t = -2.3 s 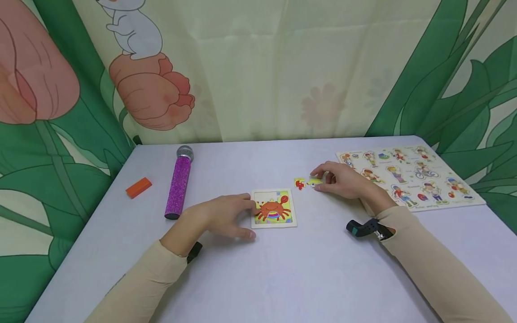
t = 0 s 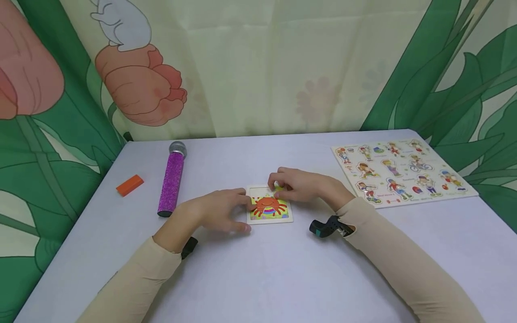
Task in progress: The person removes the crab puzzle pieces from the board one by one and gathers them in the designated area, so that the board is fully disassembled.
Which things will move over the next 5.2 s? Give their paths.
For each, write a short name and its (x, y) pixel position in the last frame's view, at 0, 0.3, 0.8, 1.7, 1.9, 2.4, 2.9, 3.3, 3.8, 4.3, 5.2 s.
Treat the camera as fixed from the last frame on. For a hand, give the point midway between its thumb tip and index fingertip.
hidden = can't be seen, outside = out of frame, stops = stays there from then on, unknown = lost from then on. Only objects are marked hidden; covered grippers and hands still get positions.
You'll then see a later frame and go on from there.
yellow puzzle piece with red crab claw: (279, 190) (279, 190) (279, 191) (282, 187) (285, 185) (290, 180) (302, 174) (312, 173) (318, 173) (323, 174) (327, 176)
right hand: (276, 195) (275, 195) (279, 194) (282, 189) (284, 188) (291, 183) (304, 176) (314, 176) (320, 175) (325, 174) (328, 178)

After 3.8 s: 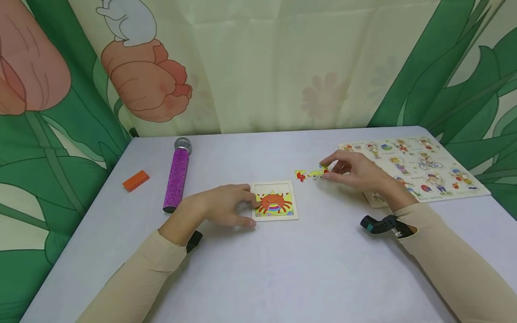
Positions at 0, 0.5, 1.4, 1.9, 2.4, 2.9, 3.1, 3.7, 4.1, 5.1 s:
left hand: (259, 219) (258, 219) (259, 220) (255, 222) (254, 228) stops
right hand: (326, 173) (331, 172) (334, 176) (332, 175) (317, 176) (298, 183) (291, 186) (270, 195) (264, 198) (261, 198)

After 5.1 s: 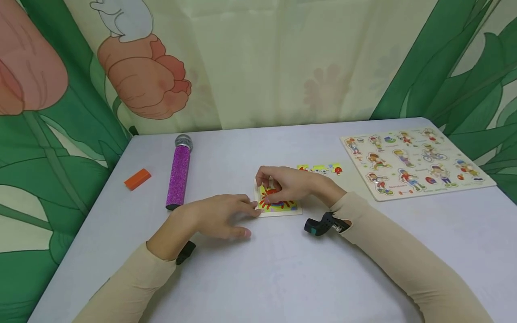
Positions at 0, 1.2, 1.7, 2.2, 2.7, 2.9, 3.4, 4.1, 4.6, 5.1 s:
yellow puzzle piece with orange crab leg: (264, 192) (267, 189) (269, 188) (270, 186) (274, 188) (278, 191) (284, 192) (288, 181) (299, 178) (305, 174)
right hand: (264, 195) (270, 191) (271, 192) (269, 188) (275, 192) (279, 196) (284, 199) (290, 183) (300, 180) (305, 179)

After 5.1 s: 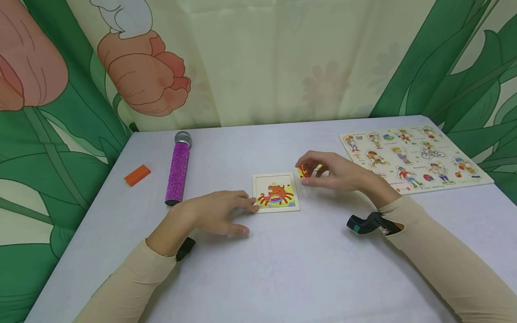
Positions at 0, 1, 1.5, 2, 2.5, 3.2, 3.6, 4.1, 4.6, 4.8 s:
right hand: (303, 175) (310, 181) (310, 183) (308, 184) (308, 183) (307, 181) (304, 178) (294, 178) (281, 176) (277, 176)

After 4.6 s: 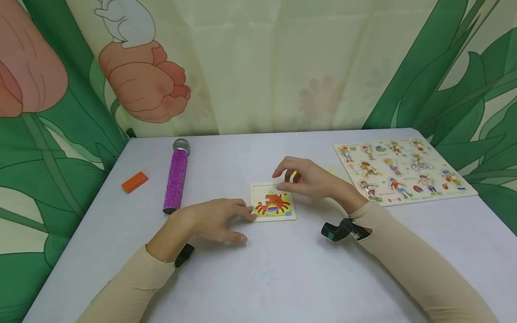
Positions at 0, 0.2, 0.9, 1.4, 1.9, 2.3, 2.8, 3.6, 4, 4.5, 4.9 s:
right hand: (278, 185) (275, 184) (271, 189) (271, 195) (270, 201) (270, 204) (271, 201) (275, 199) (274, 202) (273, 199) (275, 195)

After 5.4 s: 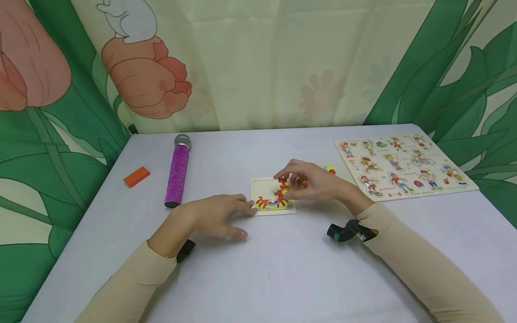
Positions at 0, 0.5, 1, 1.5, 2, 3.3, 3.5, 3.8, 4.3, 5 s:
orange crab body puzzle piece: (284, 183) (299, 180) (307, 178) (314, 179) (317, 181) (318, 185) (318, 185) (317, 185) (317, 184) hidden
right hand: (282, 189) (297, 185) (307, 184) (314, 185) (319, 185) (321, 187) (321, 187) (321, 186) (315, 183) (296, 186)

